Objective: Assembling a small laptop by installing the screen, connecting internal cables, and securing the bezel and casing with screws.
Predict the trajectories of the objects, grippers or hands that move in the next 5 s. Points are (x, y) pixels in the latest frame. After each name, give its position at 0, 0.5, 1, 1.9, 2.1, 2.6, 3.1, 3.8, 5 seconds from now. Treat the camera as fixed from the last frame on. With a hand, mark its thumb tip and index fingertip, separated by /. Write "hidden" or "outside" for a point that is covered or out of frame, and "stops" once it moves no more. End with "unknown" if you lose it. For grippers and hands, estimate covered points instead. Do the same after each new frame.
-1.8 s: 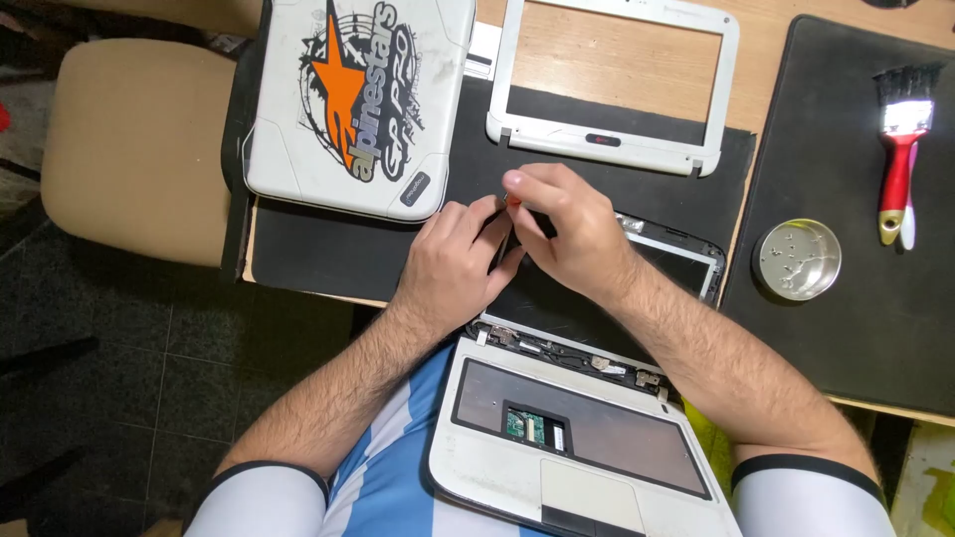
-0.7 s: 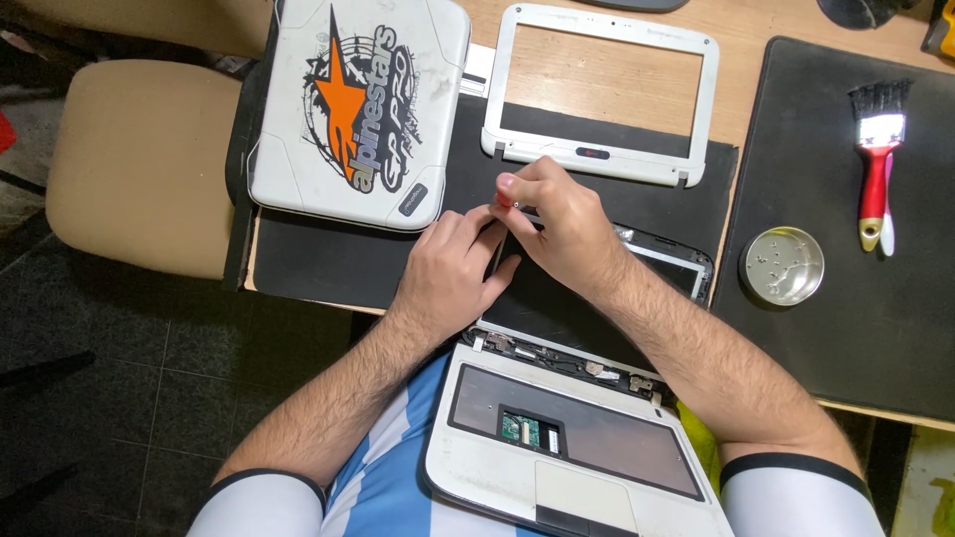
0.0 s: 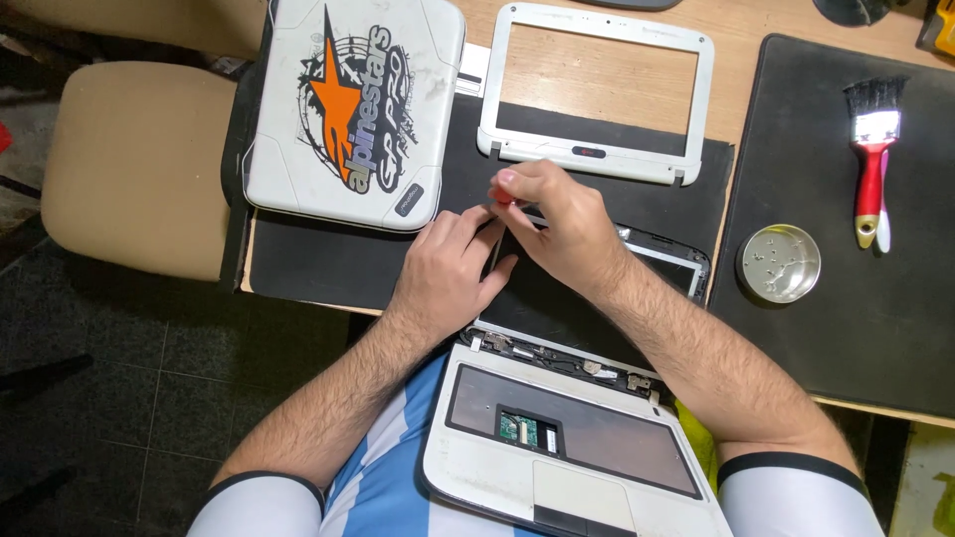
red-orange screwdriver: (501, 197) (509, 201) (507, 198) (512, 199) (510, 195) (703, 274) (869, 270) (863, 291) (732, 341)
small white laptop without keyboard: (566, 380) (566, 379) (567, 379) (568, 382) (567, 380) (568, 383) (569, 379) (585, 373) (579, 367)
left hand: (513, 253)/(500, 227) (514, 254)/(501, 226) (511, 255)/(501, 227) (515, 255)/(504, 224) (516, 257)/(505, 226) (513, 255)/(508, 221) (515, 245)/(508, 220) (632, 355)/(638, 336) (661, 391)/(668, 380)
right hand: (496, 202)/(499, 176) (500, 206)/(508, 184) (496, 205)/(500, 174) (503, 204)/(520, 186) (504, 203)/(503, 169) (670, 285)/(756, 246) (838, 269)/(930, 272) (839, 284)/(933, 290) (704, 344)/(768, 313)

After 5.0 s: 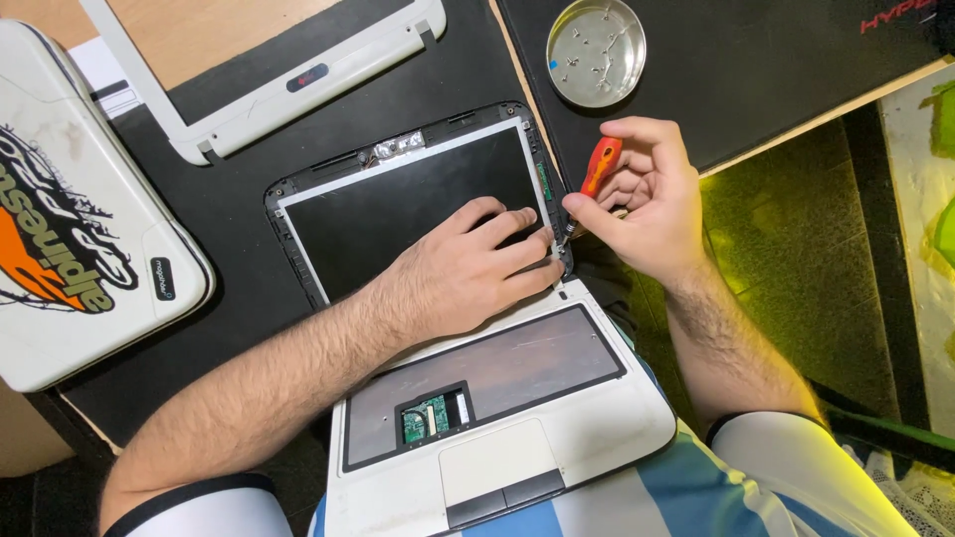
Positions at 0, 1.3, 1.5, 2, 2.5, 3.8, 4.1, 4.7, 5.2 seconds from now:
red-orange screwdriver: (595, 176) (596, 178) (600, 178) (608, 187) (602, 194) (588, 253) stops
left hand: (543, 286)/(551, 264) (551, 309)/(551, 260) (552, 306)/(551, 261) (554, 307)/(549, 261) (551, 309)/(548, 263) (546, 290)/(549, 260) stops
right hand: (573, 197)/(614, 122) (572, 197)/(614, 123) (575, 196)/(618, 125) (579, 207)/(634, 139) (577, 215)/(629, 148) (568, 255)/(597, 247) stops

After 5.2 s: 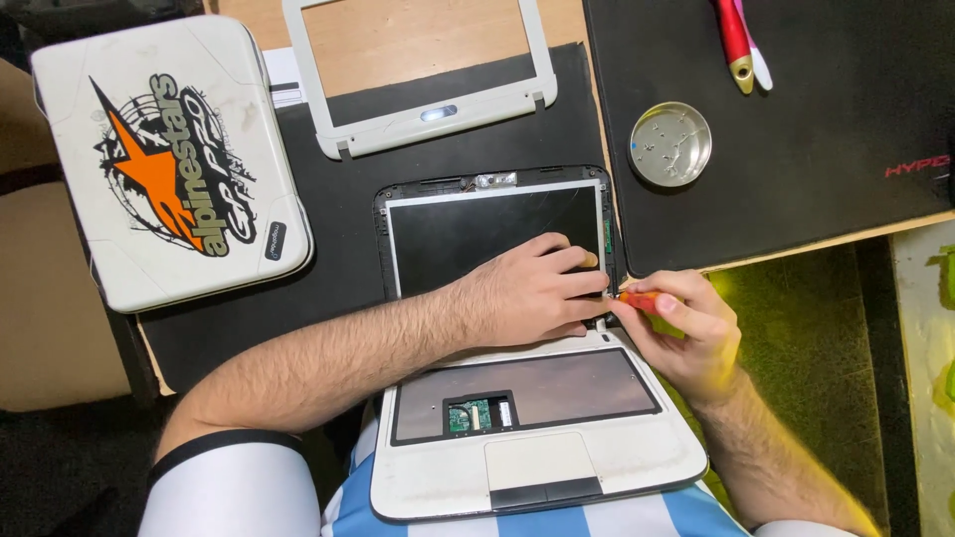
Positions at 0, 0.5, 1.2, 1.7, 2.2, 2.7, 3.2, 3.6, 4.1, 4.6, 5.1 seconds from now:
red-orange screwdriver: (637, 301) (632, 299) (634, 301) (635, 302) (640, 295) (681, 247) (653, 251) (643, 238) (623, 236) (607, 219) (617, 204)
small white laptop without keyboard: (513, 349) (512, 349) (513, 349) (512, 348) (504, 345) (512, 348) (512, 348) (513, 345) (508, 348) (490, 353) (494, 354)
left hand: (589, 329)/(598, 304) (588, 331)/(599, 306) (587, 328)/(598, 302) (586, 327)/(596, 304) (593, 310)/(594, 295) (559, 295)/(539, 286) (370, 290)/(354, 250) (365, 280)/(352, 230) (361, 288)/(357, 230) (330, 235)/(339, 209) (381, 157)/(364, 132)
right hand: (618, 303)/(648, 291) (617, 303)/(642, 295) (619, 301)/(649, 296) (622, 301)/(652, 296) (619, 300)/(655, 283) (657, 259)/(675, 207) (627, 256)/(642, 211) (623, 245)/(622, 204) (605, 238)/(600, 215) (626, 222)/(621, 180) (623, 204)/(628, 199)

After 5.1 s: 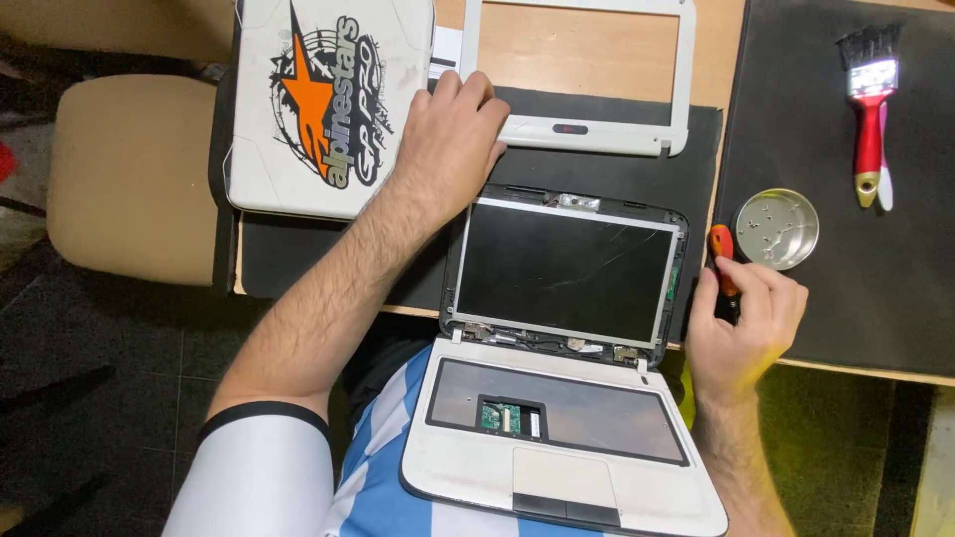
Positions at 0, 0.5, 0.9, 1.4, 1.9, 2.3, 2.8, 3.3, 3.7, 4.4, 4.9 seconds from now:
white screen bezel: (575, 69) (578, 110) (601, 220) (574, 253) (574, 260) (568, 262) (567, 264) (570, 263) (570, 267) (587, 225) (590, 222)
small white laptop without keyboard: (555, 357) (555, 357) (555, 357) (556, 356) (558, 357) (561, 352) (562, 351) (563, 352) (558, 355) (551, 329) (546, 328)
left hand: (500, 146)/(495, 118) (491, 226)/(488, 188) (485, 295)/(472, 233) (452, 318)/(444, 264) (455, 314)/(445, 273) (453, 320)/(440, 263) (455, 321)/(442, 264) (454, 318)/(441, 251) (452, 323)/(448, 262) (446, 280)/(444, 206) (439, 284)/(437, 204)
right hand: (714, 263)/(724, 260) (723, 293)/(740, 265) (689, 312)/(712, 274) (657, 349)/(686, 297) (658, 347)/(688, 297) (658, 350)/(681, 296) (659, 353)/(686, 299) (657, 355)/(690, 288) (661, 338)/(680, 307) (683, 310)/(712, 268) (676, 312)/(704, 258)

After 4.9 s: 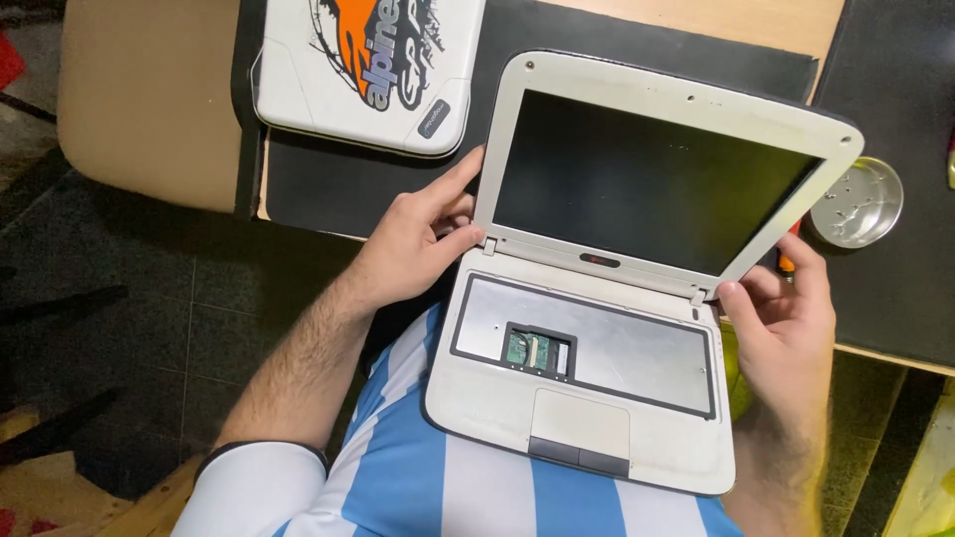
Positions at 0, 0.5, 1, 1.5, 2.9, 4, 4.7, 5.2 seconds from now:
left hand: (478, 230)/(484, 140) (510, 252)/(498, 136) (526, 246)/(486, 138) (536, 250)/(484, 130) (536, 256)/(492, 153) (501, 242)/(498, 203) (494, 198)/(507, 145) (477, 191)/(493, 149)
right hand: (727, 284)/(768, 229) (696, 294)/(773, 212) (680, 283)/(847, 176) (671, 282)/(852, 176) (645, 286)/(834, 171) (680, 285)/(737, 213) (744, 260)/(739, 223) (753, 244)/(749, 205)

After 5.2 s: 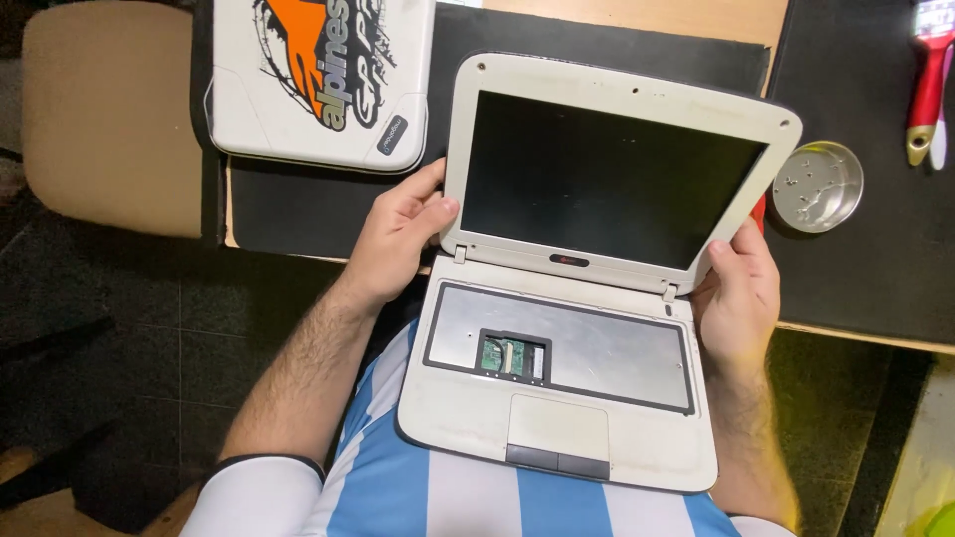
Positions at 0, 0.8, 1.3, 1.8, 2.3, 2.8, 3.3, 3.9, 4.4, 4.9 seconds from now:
left hand: (444, 202)/(457, 159) (454, 188)/(476, 149) (452, 184)/(467, 139) (455, 138)/(479, 100) (453, 136)/(478, 101) (458, 116)/(490, 85) (460, 113)/(494, 74) (474, 75)/(520, 45) (468, 72)/(500, 67) (462, 72)/(496, 69)
right hand: (719, 234)/(713, 196) (728, 238)/(711, 201) (746, 207)/(732, 169) (745, 210)/(731, 172) (759, 197)/(740, 165) (759, 198)/(738, 168) (764, 184)/(737, 174) (789, 151)/(776, 116) (791, 150)/(767, 124) (791, 139)/(756, 144)

